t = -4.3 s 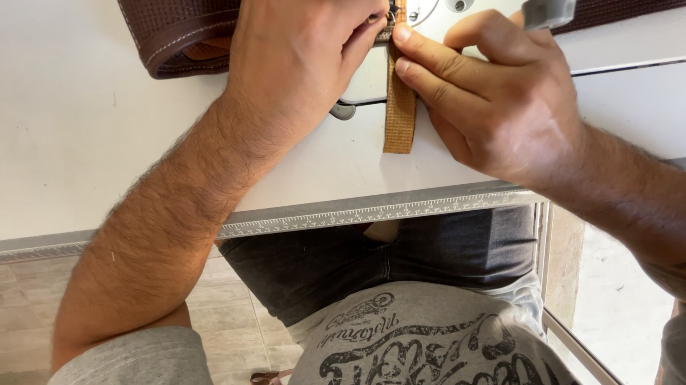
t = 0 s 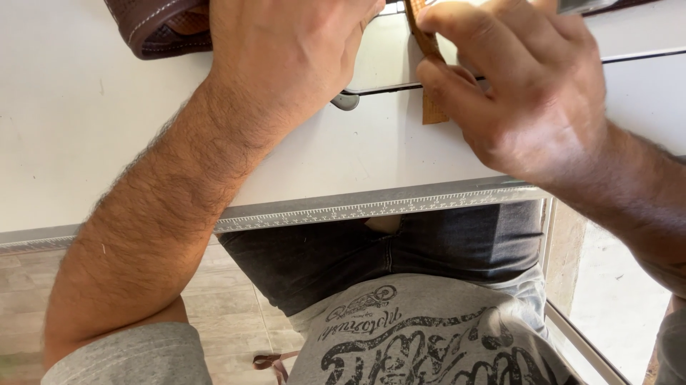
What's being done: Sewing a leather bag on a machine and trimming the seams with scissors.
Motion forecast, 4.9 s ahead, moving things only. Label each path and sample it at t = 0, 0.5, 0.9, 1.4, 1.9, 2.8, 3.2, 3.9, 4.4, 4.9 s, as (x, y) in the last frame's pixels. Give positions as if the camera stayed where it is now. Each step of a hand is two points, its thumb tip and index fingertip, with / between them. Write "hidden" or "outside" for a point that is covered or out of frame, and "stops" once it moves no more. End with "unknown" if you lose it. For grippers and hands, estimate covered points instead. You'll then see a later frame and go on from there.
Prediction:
brown leather bag: (166, 19) outside outside outside outside outside outside outside outside outside
tan leather strip: (432, 91) (414, 46) (425, 90) (426, 88) (429, 78) (425, 70) (421, 65) (417, 56) (420, 66) (418, 47)
right hand: (433, 41)/(445, 59) (433, 51)/(451, 69) (414, 67)/(413, 54) (427, 63)/(412, 54) (443, 64)/(417, 50) (458, 68)/(414, 33) (458, 68)/(414, 28) (454, 68)/(416, 22) (459, 66)/(417, 42) (534, 53)/outside

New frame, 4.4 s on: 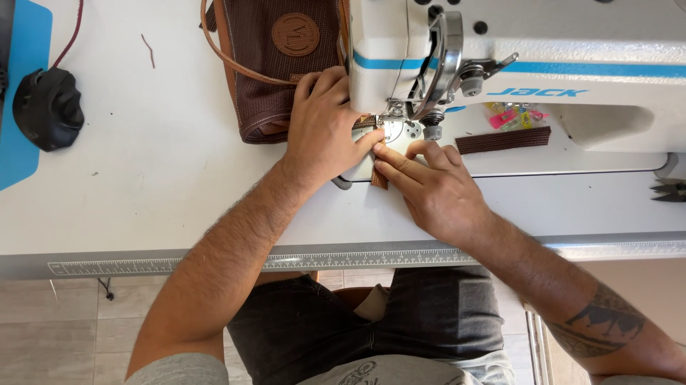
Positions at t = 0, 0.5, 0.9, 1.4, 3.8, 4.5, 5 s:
brown leather bag: (284, 48) (284, 51) (281, 53) (279, 52) (248, 94) (219, 127) (212, 126)
tan leather strip: (379, 173) (380, 166) (380, 164) (379, 165) (328, 242) (296, 266) (292, 244)
left hand: (384, 134)/(369, 101) (387, 146)/(371, 88) (387, 142)/(369, 85) (387, 144)/(369, 94) (338, 221)/(308, 199) (313, 210)/(314, 210) (302, 191)/(297, 205)
right hand: (398, 174)/(376, 160) (424, 166)/(418, 140) stops

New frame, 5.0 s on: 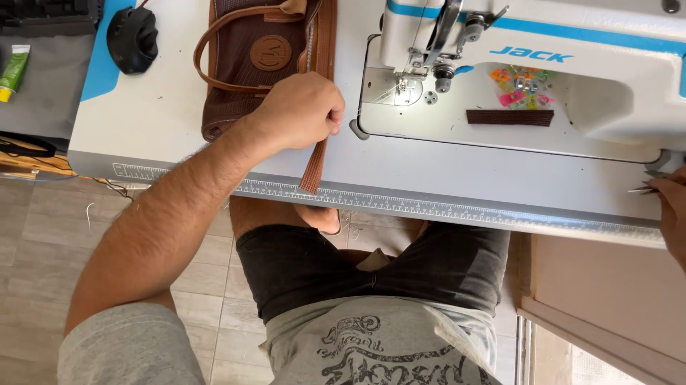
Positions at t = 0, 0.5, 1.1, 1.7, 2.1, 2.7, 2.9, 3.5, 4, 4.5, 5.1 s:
brown leather bag: (268, 53) (281, 60) (279, 66) (272, 91) (272, 142) (277, 161) (276, 162) (277, 163) (275, 160) (285, 139) (295, 115)
black thread snips: (654, 184) (392, 155) (355, 138) (373, 183) (319, 234) hidden hidden hidden hidden hidden (415, 247)
tan leather strip: (314, 169) (334, 170) (343, 176) (331, 181) (298, 241) (309, 229) (310, 229) (310, 229) (307, 230) (258, 177) (198, 111)
left hand: (330, 125)/(324, 134) (360, 124)/(354, 126) (359, 122)/(355, 128) (330, 190)/(323, 198) (291, 242)/(285, 242) (297, 231)/(299, 229) (296, 232)/(298, 228) (298, 232)/(300, 230) (297, 233)/(298, 230) (160, 189)/(161, 188) (350, 143)/(327, 122)
right hand: (653, 187)/(654, 176) (397, 161)/(386, 148) (350, 143)/(359, 146) (383, 177)/(379, 199) (329, 231)/(326, 248) (312, 225)/(313, 244) (311, 224)/(314, 245) (311, 224)/(314, 243) (310, 223)/(314, 244) (406, 245)/(400, 254) (420, 251)/(414, 250)

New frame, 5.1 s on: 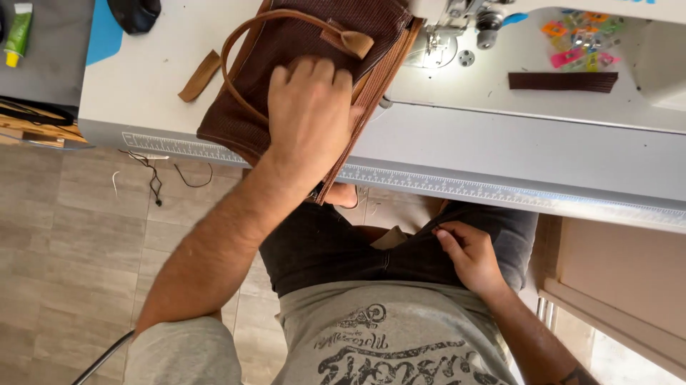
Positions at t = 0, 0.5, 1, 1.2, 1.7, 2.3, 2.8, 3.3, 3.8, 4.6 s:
brown leather bag: (305, 80) (267, 98) (268, 92) (279, 102) (279, 131) (287, 141) (283, 136) (287, 137) (278, 133) (212, 101)
black thread snips: (436, 229) (440, 229) (412, 248) (419, 250) (419, 243) (412, 148) (394, 112) (403, 113) (390, 103) (487, 129)
left hand: (367, 113)/(341, 88) (275, 137)/(267, 143) (365, 93)/(359, 77) (360, 101)/(366, 83) (379, 145)/(378, 146) (398, 98)/(394, 100) (394, 89)/(393, 89) (397, 54)/(389, 48) (231, 116)/(178, 84) (170, 116)/(183, 116)
right hand: (441, 233)/(435, 231) (438, 229)/(433, 226) (401, 253)/(398, 244) (408, 255)/(406, 245) (407, 246)/(406, 233) (395, 149)/(408, 146) (379, 105)/(396, 122) (371, 124)/(399, 111) (374, 111)/(382, 102) (459, 131)/(474, 117)

